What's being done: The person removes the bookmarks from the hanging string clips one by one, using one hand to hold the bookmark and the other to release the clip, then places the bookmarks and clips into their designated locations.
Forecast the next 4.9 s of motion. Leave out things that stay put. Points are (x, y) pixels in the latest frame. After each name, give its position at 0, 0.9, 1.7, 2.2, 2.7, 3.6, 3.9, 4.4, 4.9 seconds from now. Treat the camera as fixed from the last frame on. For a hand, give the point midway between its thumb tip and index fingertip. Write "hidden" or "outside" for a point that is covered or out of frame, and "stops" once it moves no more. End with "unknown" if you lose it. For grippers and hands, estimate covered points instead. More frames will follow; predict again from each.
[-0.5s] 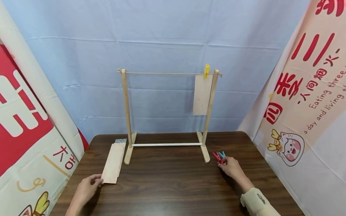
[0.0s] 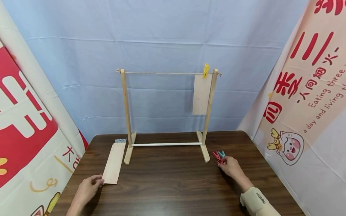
pale wooden bookmark: (113, 163) (113, 164) (111, 165) (109, 168) (109, 169) (107, 177) stops
left hand: (108, 177) (108, 179) (107, 179) (107, 180) (107, 180) (108, 172) (110, 170) (116, 165) (123, 162)
right hand: (224, 163) (224, 162) (224, 159) (222, 152) (221, 146) (219, 136) (219, 134) (219, 132) (218, 129)

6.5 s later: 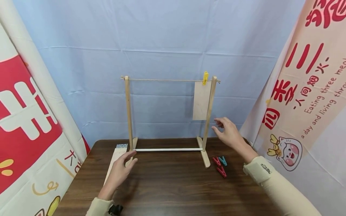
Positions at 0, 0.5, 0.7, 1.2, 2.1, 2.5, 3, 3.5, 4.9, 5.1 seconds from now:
left hand: (141, 154) (148, 151) (151, 150) (157, 148) (163, 141) (167, 137) (169, 132) (175, 129) (191, 124) (193, 123)
right hand: (217, 124) (217, 119) (218, 118) (218, 114) (218, 103) (219, 99) (219, 94) (217, 88) (214, 77) (213, 77)

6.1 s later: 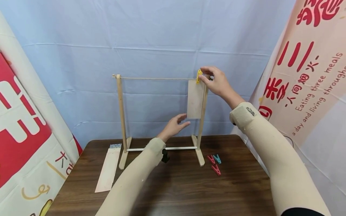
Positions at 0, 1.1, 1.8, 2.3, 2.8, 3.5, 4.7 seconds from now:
pale wooden bookmark: (196, 99) (197, 103) (197, 103) (197, 104) (194, 104) (189, 107) (178, 110)
left hand: (193, 118) (196, 124) (196, 124) (196, 124) (193, 125) (188, 127) (178, 130)

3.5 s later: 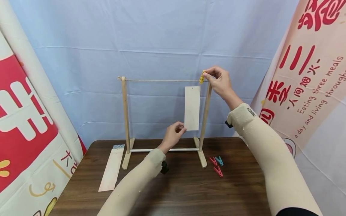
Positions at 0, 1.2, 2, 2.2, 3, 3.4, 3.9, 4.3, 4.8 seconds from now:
pale wooden bookmark: (192, 108) (182, 111) (176, 113) (174, 113) (166, 118) (163, 119) (159, 122) (157, 123) (155, 126)
yellow clothespin: (202, 77) (204, 75) (207, 79) (208, 83) (203, 96) (203, 100) (205, 105) (205, 109) (206, 116)
left hand: (191, 128) (181, 131) (176, 133) (174, 133) (166, 138) (164, 139) (161, 142) (159, 144) (156, 146)
right hand: (208, 74) (209, 74) (213, 78) (213, 81) (207, 93) (207, 97) (208, 103) (209, 107) (210, 114)

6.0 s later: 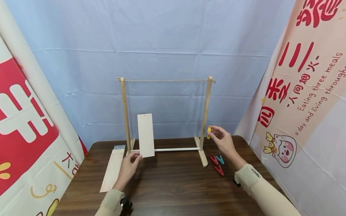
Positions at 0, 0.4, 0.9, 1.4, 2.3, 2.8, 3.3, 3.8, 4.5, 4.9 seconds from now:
pale wooden bookmark: (146, 136) (143, 140) (140, 142) (134, 146) (125, 154) (120, 158) (115, 161) (113, 164) (112, 170) (112, 171)
yellow clothespin: (209, 133) (210, 138) (211, 142) (214, 146) (219, 152) (221, 155) (224, 158) (225, 161) (225, 165) (224, 166)
left hand: (146, 154) (142, 159) (138, 161) (132, 163) (121, 172) (114, 177) (111, 180) (108, 182) (106, 186) (105, 187)
right hand: (213, 130) (214, 135) (215, 140) (218, 144) (223, 151) (224, 154) (227, 157) (228, 161) (228, 165) (228, 165)

